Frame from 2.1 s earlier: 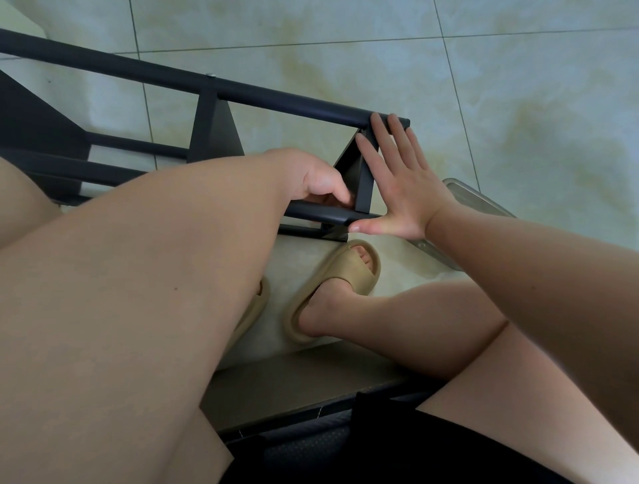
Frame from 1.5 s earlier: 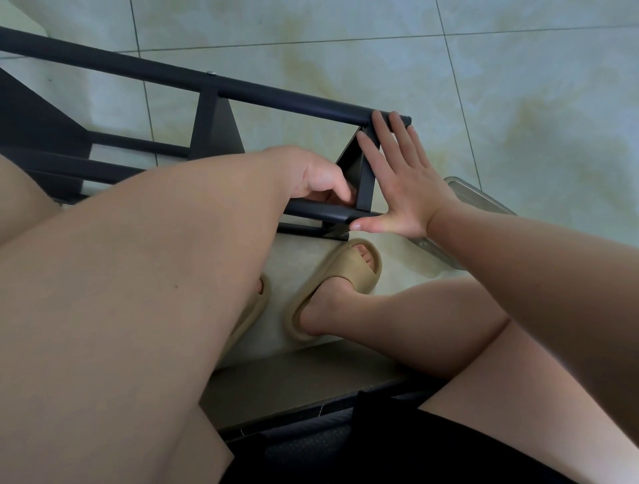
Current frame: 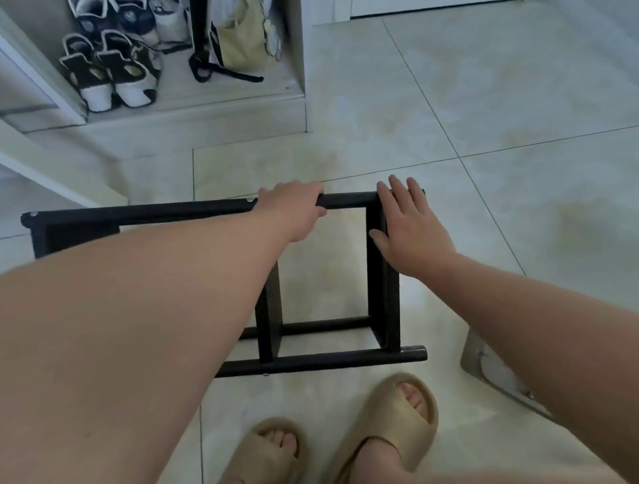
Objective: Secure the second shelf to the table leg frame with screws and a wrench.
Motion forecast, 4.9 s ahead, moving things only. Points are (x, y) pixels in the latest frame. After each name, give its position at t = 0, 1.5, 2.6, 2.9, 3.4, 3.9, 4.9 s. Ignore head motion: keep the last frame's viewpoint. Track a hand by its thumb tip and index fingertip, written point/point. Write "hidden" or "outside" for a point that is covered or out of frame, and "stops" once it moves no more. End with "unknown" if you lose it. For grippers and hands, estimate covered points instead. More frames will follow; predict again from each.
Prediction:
black tubular table frame with shelves: (268, 284) (271, 238) (271, 238) (271, 238) (267, 248) (267, 241) (259, 223)
silver screw: hidden (523, 362) (504, 322) (438, 302) hidden hidden (389, 279)
left hand: (321, 203)/(314, 203) (490, 376)/(491, 357) (477, 311)/(479, 302) (391, 285)/(384, 284) (386, 308)/(369, 320) (387, 296)/(376, 306) (378, 258)/(371, 274)
right hand: (374, 230)/(385, 184) (536, 369)/(530, 362) (516, 328)/(508, 326) (455, 311)/(442, 314) (394, 333)/(387, 328) (390, 312)/(378, 309) (397, 287)/(391, 282)

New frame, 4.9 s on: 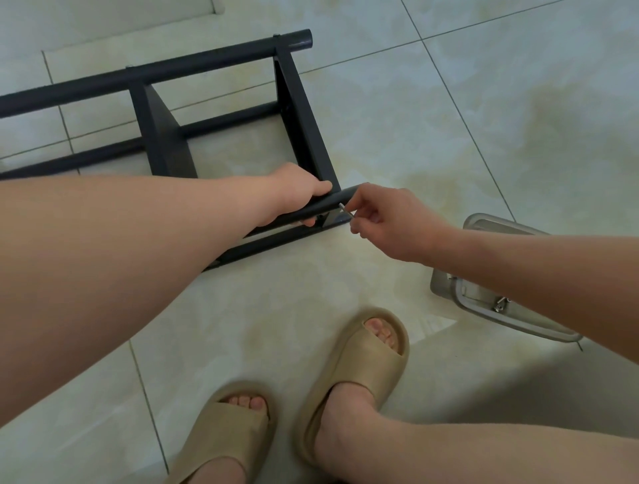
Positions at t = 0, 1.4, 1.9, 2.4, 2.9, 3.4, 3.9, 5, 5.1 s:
left hand: (329, 183)/(324, 205) (333, 182)/(325, 202) (330, 183)/(325, 202) (330, 184)/(326, 203) (331, 184)/(327, 202) (330, 184)/(326, 204) (332, 182)/(326, 202) (322, 193)/(322, 210) (318, 197)/(320, 212)
right hand: (356, 219)/(348, 212) (345, 211)/(346, 217) (345, 214)/(345, 217) (348, 212)/(344, 215) (351, 211)/(338, 216) (354, 210)/(342, 215) (353, 209)/(339, 216) (340, 196)/(362, 196) (339, 193)/(363, 194)

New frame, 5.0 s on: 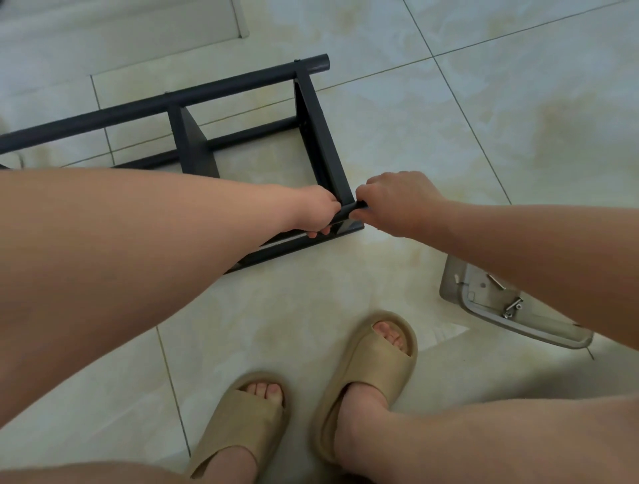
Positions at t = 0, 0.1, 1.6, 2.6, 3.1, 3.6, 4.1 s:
black tubular table frame with shelves: (197, 165) (197, 167) (280, 180) stops
left hand: (336, 202)/(336, 218) (332, 206)/(334, 219) (459, 296)/(457, 293) (459, 282)/(457, 284) (464, 285)/(465, 284) (403, 180)/(421, 209) (303, 179)/(320, 178)
right hand: (352, 205)/(373, 205) (352, 203)/(374, 204) (509, 308)/(505, 301) (472, 303)/(470, 297) (471, 294)/(472, 300) (431, 201)/(434, 202) (355, 219)/(353, 194)

